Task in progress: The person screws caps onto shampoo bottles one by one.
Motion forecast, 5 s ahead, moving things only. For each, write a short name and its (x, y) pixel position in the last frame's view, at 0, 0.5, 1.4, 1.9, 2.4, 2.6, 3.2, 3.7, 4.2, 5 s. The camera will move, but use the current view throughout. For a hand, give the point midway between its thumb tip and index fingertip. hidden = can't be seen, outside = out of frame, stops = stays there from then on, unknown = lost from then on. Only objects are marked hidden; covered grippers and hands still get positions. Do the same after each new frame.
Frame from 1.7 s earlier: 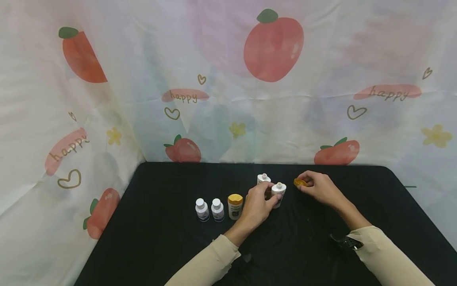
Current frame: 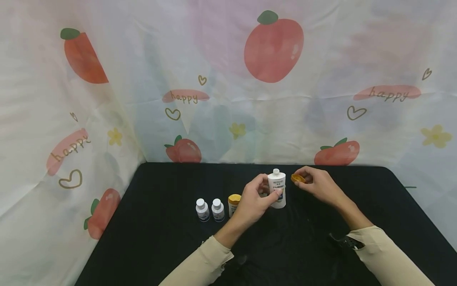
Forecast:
white shampoo bottle: (277, 189) (268, 180) (246, 174) (250, 178) (257, 181) stops
gold bottle cap: (298, 179) (294, 173) (282, 168) (275, 164) (271, 160) (267, 159) (264, 161) (263, 163) stops
left hand: (287, 186) (278, 179) (255, 176) (258, 180) (265, 183) stops
right hand: (303, 179) (298, 175) (288, 169) (283, 165) (277, 164) (276, 161) (272, 163) stops

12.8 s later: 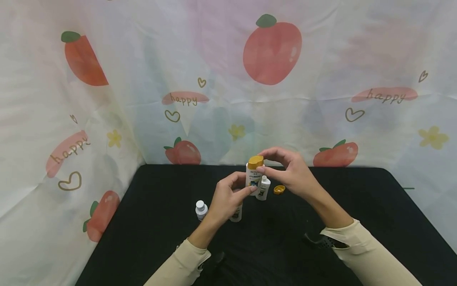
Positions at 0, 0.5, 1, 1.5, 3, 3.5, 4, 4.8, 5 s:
white shampoo bottle: (253, 180) (253, 181) (254, 181) (254, 181) (255, 182) (255, 182) (255, 187) (256, 194) (256, 197)
gold bottle cap: (256, 161) (256, 163) (256, 163) (257, 164) (258, 164) (259, 165) (257, 169) (257, 178) (257, 180)
right hand: (267, 164) (266, 165) (265, 166) (266, 167) (265, 167) (266, 167) (266, 171) (265, 179) (264, 182)

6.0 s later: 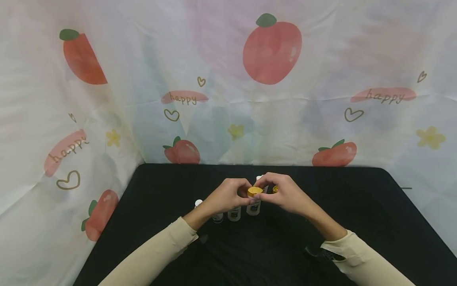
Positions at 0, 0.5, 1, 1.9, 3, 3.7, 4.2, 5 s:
left hand: (262, 198) (260, 200) (260, 203) (263, 199) (264, 180) (266, 179) stops
right hand: (263, 193) (260, 196) (261, 199) (265, 197) (288, 185) (289, 187) stops

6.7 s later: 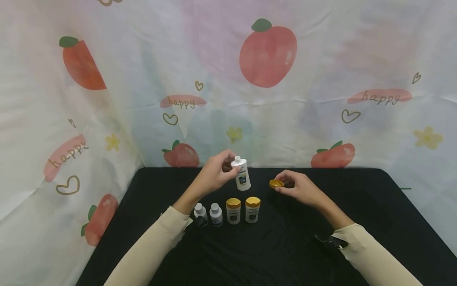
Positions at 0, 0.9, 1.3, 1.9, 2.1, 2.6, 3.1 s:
gold bottle cap: (276, 184) (273, 180) (272, 180) (273, 179) (273, 178) (272, 172) (270, 169)
left hand: (248, 166) (246, 166) (243, 163) (243, 164) (244, 166) (246, 174) (247, 178)
right hand: (282, 185) (280, 180) (279, 180) (279, 179) (280, 178) (280, 174) (278, 170)

